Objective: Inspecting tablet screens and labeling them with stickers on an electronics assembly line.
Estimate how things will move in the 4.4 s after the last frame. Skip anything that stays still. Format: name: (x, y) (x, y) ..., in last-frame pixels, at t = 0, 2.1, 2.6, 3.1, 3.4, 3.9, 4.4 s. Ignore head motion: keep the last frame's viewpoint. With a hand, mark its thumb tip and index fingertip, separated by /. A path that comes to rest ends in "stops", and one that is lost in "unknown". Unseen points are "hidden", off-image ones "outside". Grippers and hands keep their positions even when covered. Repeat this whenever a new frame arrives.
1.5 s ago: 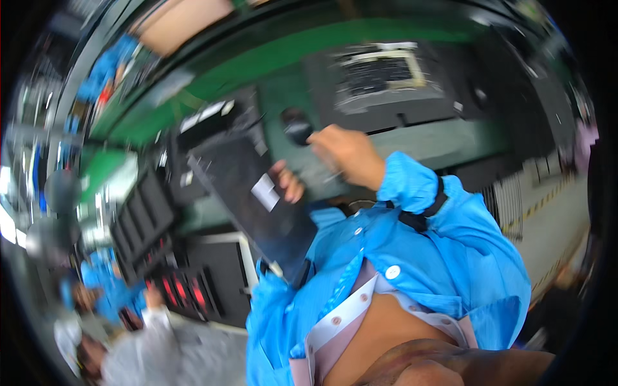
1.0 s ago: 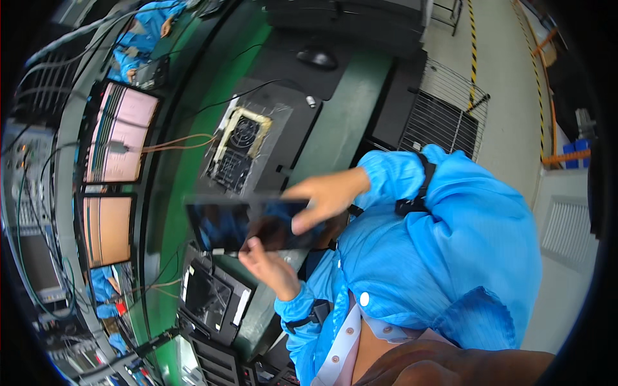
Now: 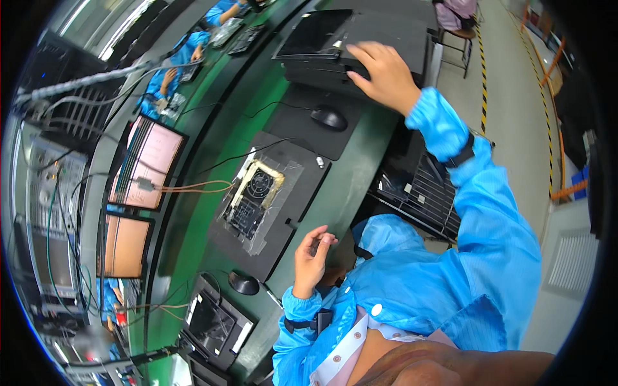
film-wrapped dark tablet: (315, 34) (232, 308) (231, 304) (235, 300) (238, 299) (243, 257) (267, 196)
black cable with white plug: (320, 162) (318, 167) (259, 274) (263, 267) (265, 270) (282, 198) (292, 141)
left hand: (326, 239)/(326, 227) (243, 318)/(241, 311) (244, 319)/(240, 304) (246, 314)/(242, 302) (247, 312)/(245, 301) (252, 267)/(251, 255) (283, 238)/(248, 233)
right hand: (352, 72)/(354, 50) (315, 163)/(307, 157) (268, 274)/(258, 269) (273, 267)/(263, 262) (275, 269)/(265, 264) (276, 204)/(277, 197) (297, 154)/(290, 156)

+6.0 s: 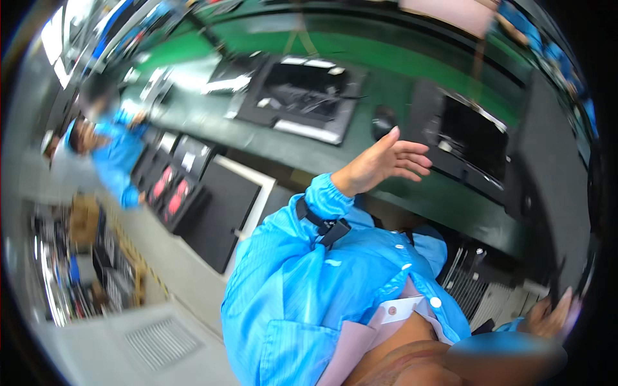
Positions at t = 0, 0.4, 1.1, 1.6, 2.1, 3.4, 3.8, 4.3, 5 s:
film-wrapped dark tablet: (235, 73) (235, 73) (235, 73) (236, 76) (232, 74) (230, 223) (200, 194) (248, 173) hidden
black notched foam sheet: (555, 183) (278, 195) (243, 219) (241, 220) (222, 217) (183, 243) (168, 247) (226, 227) (217, 214)
left hand: (388, 129)/(421, 150) (213, 234)/(241, 214) (215, 267)/(223, 254) (230, 280)/(233, 264) (222, 276)/(224, 260) (211, 284)/(210, 268) (203, 287)/(200, 272) (203, 268)/(206, 261) (207, 251)/(188, 258)
right hand: (557, 292)/(567, 290) (378, 207)/(366, 203) (288, 122)/(290, 106) (251, 59)/(266, 57) (249, 54)/(253, 54) (250, 265)/(241, 266) (233, 205)/(229, 195) (262, 170)/(267, 165) (266, 215)/(251, 194)

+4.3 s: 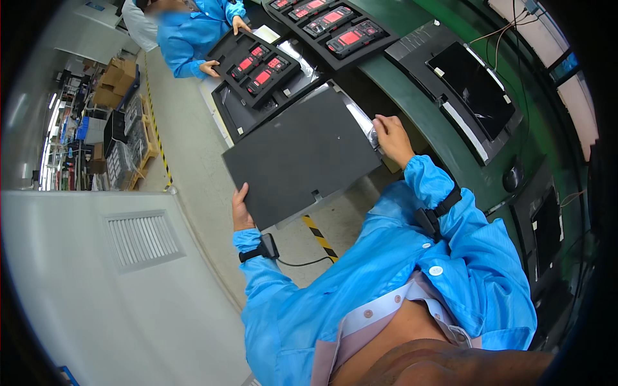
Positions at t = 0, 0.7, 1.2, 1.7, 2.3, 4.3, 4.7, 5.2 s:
film-wrapped dark tablet: hidden hidden hidden (482, 347) (505, 273) (359, 113) stops
film-wrapped dark tablet: (471, 89) (471, 89) (471, 89) (471, 89) (471, 89) (471, 89) (471, 89) (469, 63)
black notched foam sheet: (301, 157) (316, 143) hidden hidden (336, 159) stops
left hand: (243, 186)/(248, 179) (259, 170)/(230, 167) (463, 183)/(467, 176) (485, 227)/(490, 223) (466, 205)/(468, 204) (466, 144)/(476, 122) (452, 123)/(462, 89) (442, 84)/(447, 74)
right hand: (374, 122)/(377, 119) (357, 170)/(353, 140) (505, 307)/(503, 313) (461, 353)/(456, 353) (503, 276)/(507, 270) (510, 200)/(517, 192) (489, 122)/(493, 116) (493, 191)/(494, 176)

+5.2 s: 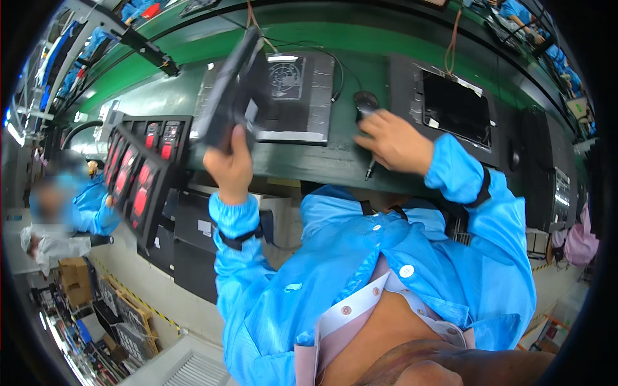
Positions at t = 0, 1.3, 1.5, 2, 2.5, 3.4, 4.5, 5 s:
film-wrapped dark tablet: (235, 92) (242, 222) (200, 264) (201, 270) stops
film-wrapped dark tablet: (563, 196) (563, 196) (563, 196) (563, 196) (563, 196) (563, 196) (561, 178) (258, 153)
left hand: (235, 129)/(232, 117) (214, 228)/(220, 217) (180, 269)/(188, 259) (187, 273)/(187, 281) (193, 269)/(184, 281) (206, 243)/(192, 241) (422, 167)/(429, 155) (265, 177)/(260, 158)
right hand: (369, 145)/(357, 134) (376, 160)/(389, 156) (373, 138)/(379, 126) (352, 121)/(358, 97) (351, 119)/(356, 96) (348, 119)/(353, 96) (555, 196)/(560, 187) (346, 102)/(339, 92)

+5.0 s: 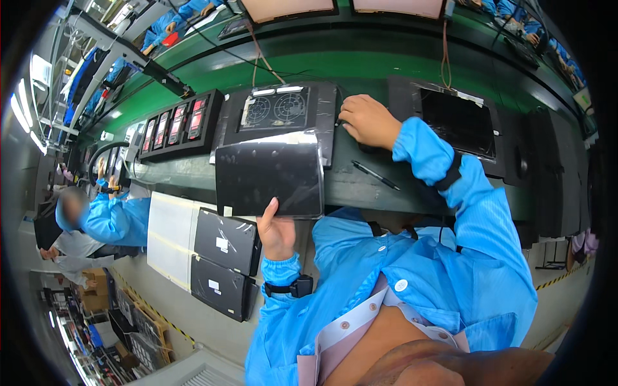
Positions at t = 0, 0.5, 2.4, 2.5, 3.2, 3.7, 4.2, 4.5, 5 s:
film-wrapped dark tablet: (226, 242) (226, 242) (226, 242) (226, 242) (215, 237) (169, 220) (169, 224) stops
film-wrapped dark tablet: (220, 287) (220, 287) (220, 287) (220, 287) (209, 282) (164, 248) (168, 258) (172, 266) (172, 266)
film-wrapped dark tablet: (269, 177) (254, 179) (279, 118) stops
black notched foam sheet: (547, 172) (547, 172) (547, 172) (547, 172) (547, 172) (547, 172) (568, 169) (543, 155) (256, 254)
thin black cable: (339, 122) (324, 130) hidden hidden (331, 117) stops
left hand: (275, 199)/(270, 181) (256, 205)/(254, 190) (276, 192)/(258, 182) (275, 204)/(254, 194) (245, 261)/(221, 251) (187, 240)/(171, 233) (224, 206)/(217, 201) (305, 209)/(316, 197) (221, 301)/(221, 291)
right hand: (349, 127)/(342, 118) (332, 139)/(325, 130) (319, 158)/(309, 134) (321, 165)/(311, 141) (343, 230)/(338, 216) (383, 208)/(383, 194) (560, 210)/(571, 203) (551, 245)/(562, 237) (305, 235)/(287, 232)

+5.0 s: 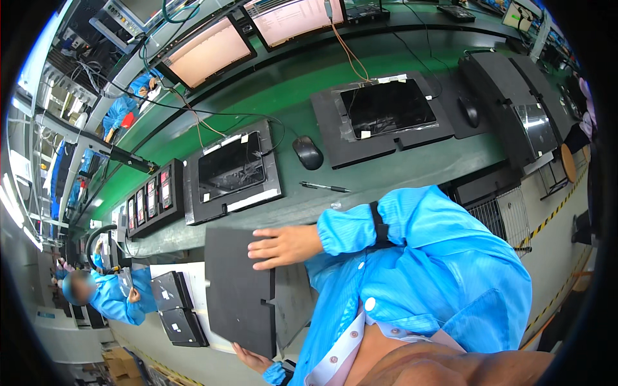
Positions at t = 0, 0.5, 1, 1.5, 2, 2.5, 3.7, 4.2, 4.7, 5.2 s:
film-wrapped dark tablet: (387, 108) (387, 108) (387, 108) (243, 157) (219, 291) (233, 279) stops
film-wrapped dark tablet: (534, 128) (534, 128) (534, 128) (534, 128) (534, 128) (534, 128) (535, 113) (542, 117) (426, 132) (269, 166)
black notched foam sheet: (241, 289) (238, 308) stops
black cable with white plug: (430, 97) (429, 99) (428, 100) (443, 118) (443, 118) (443, 118) (443, 118) (443, 118) (421, 130) (398, 143)
left hand: (236, 346)/(235, 338) (234, 352)/(234, 354) (393, 152)/(383, 115) (279, 190)/(267, 178) (223, 304)/(210, 302) (278, 209)/(276, 206) (415, 170)/(416, 167) (506, 139)/(506, 111) (396, 137)/(400, 127) (255, 188)/(257, 182)
right hand: (278, 260)/(259, 262) (408, 115)/(403, 102) (427, 107)/(424, 102) (448, 99)/(445, 78) (479, 119)/(486, 106) (459, 117)/(464, 102) (535, 115)/(539, 113) (531, 119)/(536, 115) (471, 153)/(474, 143) (395, 142)/(400, 136)

